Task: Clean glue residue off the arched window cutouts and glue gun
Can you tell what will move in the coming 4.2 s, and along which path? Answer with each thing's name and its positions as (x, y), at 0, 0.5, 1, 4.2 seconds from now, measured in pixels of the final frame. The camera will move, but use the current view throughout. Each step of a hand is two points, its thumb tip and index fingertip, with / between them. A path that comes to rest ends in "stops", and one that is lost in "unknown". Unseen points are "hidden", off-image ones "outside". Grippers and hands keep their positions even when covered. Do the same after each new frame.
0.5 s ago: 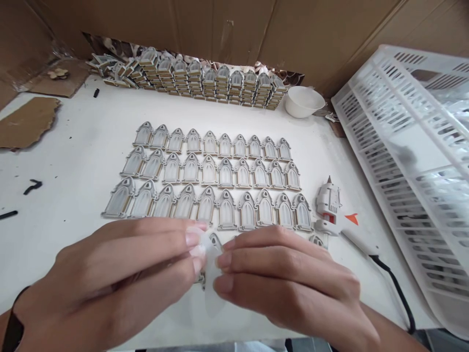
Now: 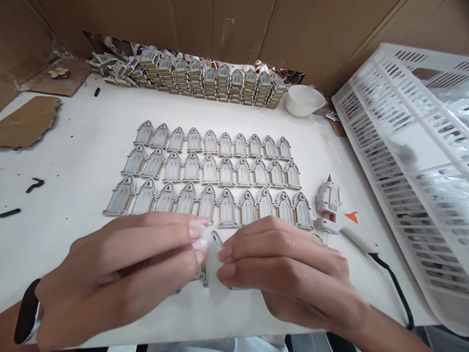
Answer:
translucent arched plastic window cutout: (211, 254) (214, 226) (217, 230) (223, 235)
right hand: (242, 262)/(217, 278) (234, 235)/(220, 241) (228, 242)/(218, 241) (222, 275)/(223, 252)

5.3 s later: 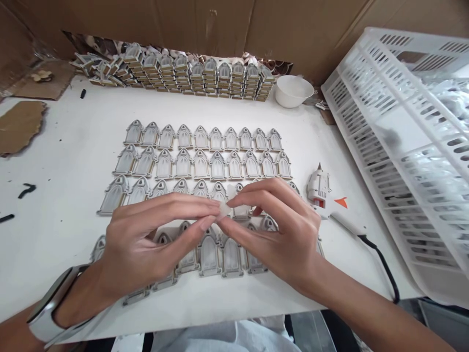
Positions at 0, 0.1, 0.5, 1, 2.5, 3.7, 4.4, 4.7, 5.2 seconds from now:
translucent arched plastic window cutout: (224, 210) (223, 210) (221, 210) (220, 208) (211, 234) (210, 233) (210, 234) (209, 231) (209, 228)
left hand: (206, 218)/(226, 216) (205, 218)/(223, 215) (192, 215)/(213, 213) (185, 221)/(215, 213) (173, 302)/(196, 248) (188, 225)/(211, 216) (187, 229)/(211, 219) (186, 224)/(208, 214) (186, 227)/(214, 212)
right hand: (222, 207)/(231, 211) (224, 206)/(232, 209) (216, 213)/(231, 207) (213, 220)/(225, 199) (197, 266)/(207, 228) (199, 263)/(201, 236) (197, 262)/(199, 233) (196, 256)/(199, 227) (196, 251)/(200, 225)

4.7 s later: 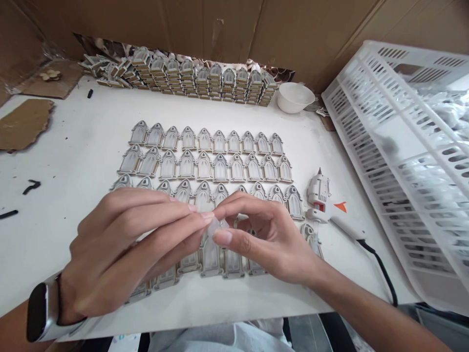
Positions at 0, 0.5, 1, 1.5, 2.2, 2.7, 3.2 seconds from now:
left hand: (191, 223)/(215, 213) (191, 226)/(222, 211) (190, 222)/(219, 206) (188, 222)/(212, 207) (194, 225)/(219, 213) (195, 228)/(223, 225) (195, 235)/(221, 231)
right hand: (202, 254)/(204, 227) (202, 249)/(206, 224) (207, 246)/(209, 220) (212, 242)/(211, 221) (203, 249)/(206, 226) (205, 248)/(208, 227) (209, 240)/(209, 224)

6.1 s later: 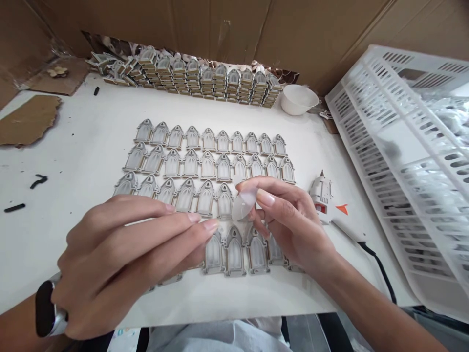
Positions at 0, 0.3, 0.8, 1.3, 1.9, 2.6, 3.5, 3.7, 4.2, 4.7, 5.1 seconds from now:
translucent arched plastic window cutout: (243, 204) (237, 209) (244, 194) (253, 140) (222, 191) hidden (230, 212) stops
right hand: (252, 194)/(239, 194) (245, 200)/(230, 199) (251, 190)/(236, 182) (241, 132)/(236, 135) (226, 197)/(222, 185) unknown

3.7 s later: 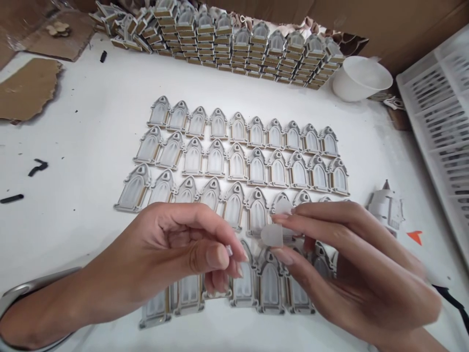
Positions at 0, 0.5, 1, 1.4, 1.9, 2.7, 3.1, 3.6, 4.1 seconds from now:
translucent arched plastic window cutout: (277, 235) (276, 235) (276, 236) (275, 237) (275, 238) (275, 237) (276, 237) (275, 238) (277, 254)
left hand: (241, 251)/(238, 259) (241, 249)/(236, 260) (235, 222)/(241, 249) (230, 219)/(237, 250) (229, 217)/(229, 257) (240, 238)/(240, 248) (249, 245)/(237, 247) (247, 258)/(228, 253) (234, 267)/(218, 253)
right hand: (279, 233)/(281, 227) (279, 235)/(280, 226) (280, 235)/(279, 228) (279, 236)/(279, 229) (280, 235)/(280, 229) (280, 236)/(280, 229) (279, 236)/(280, 229) (280, 236)/(279, 231) (285, 250)/(283, 239)

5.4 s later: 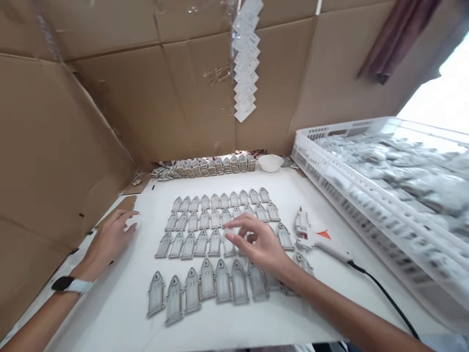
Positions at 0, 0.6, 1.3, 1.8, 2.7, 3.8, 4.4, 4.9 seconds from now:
translucent arched plastic window cutout: (230, 233) (231, 238) (217, 226) (223, 237) stops
left hand: (150, 214)/(146, 208) (233, 258)/(241, 228) (217, 234)/(218, 215) (217, 251)/(223, 224) (218, 248)/(225, 226) (224, 235)/(222, 230) (229, 241)/(224, 233) (223, 233)/(224, 229)
right hand: (225, 233)/(223, 230) (234, 235)/(222, 239) (227, 234)/(227, 235) (220, 246)/(224, 243) (228, 240)/(230, 243) (232, 239)/(227, 239) (235, 241)/(232, 240) (241, 228)/(236, 227)

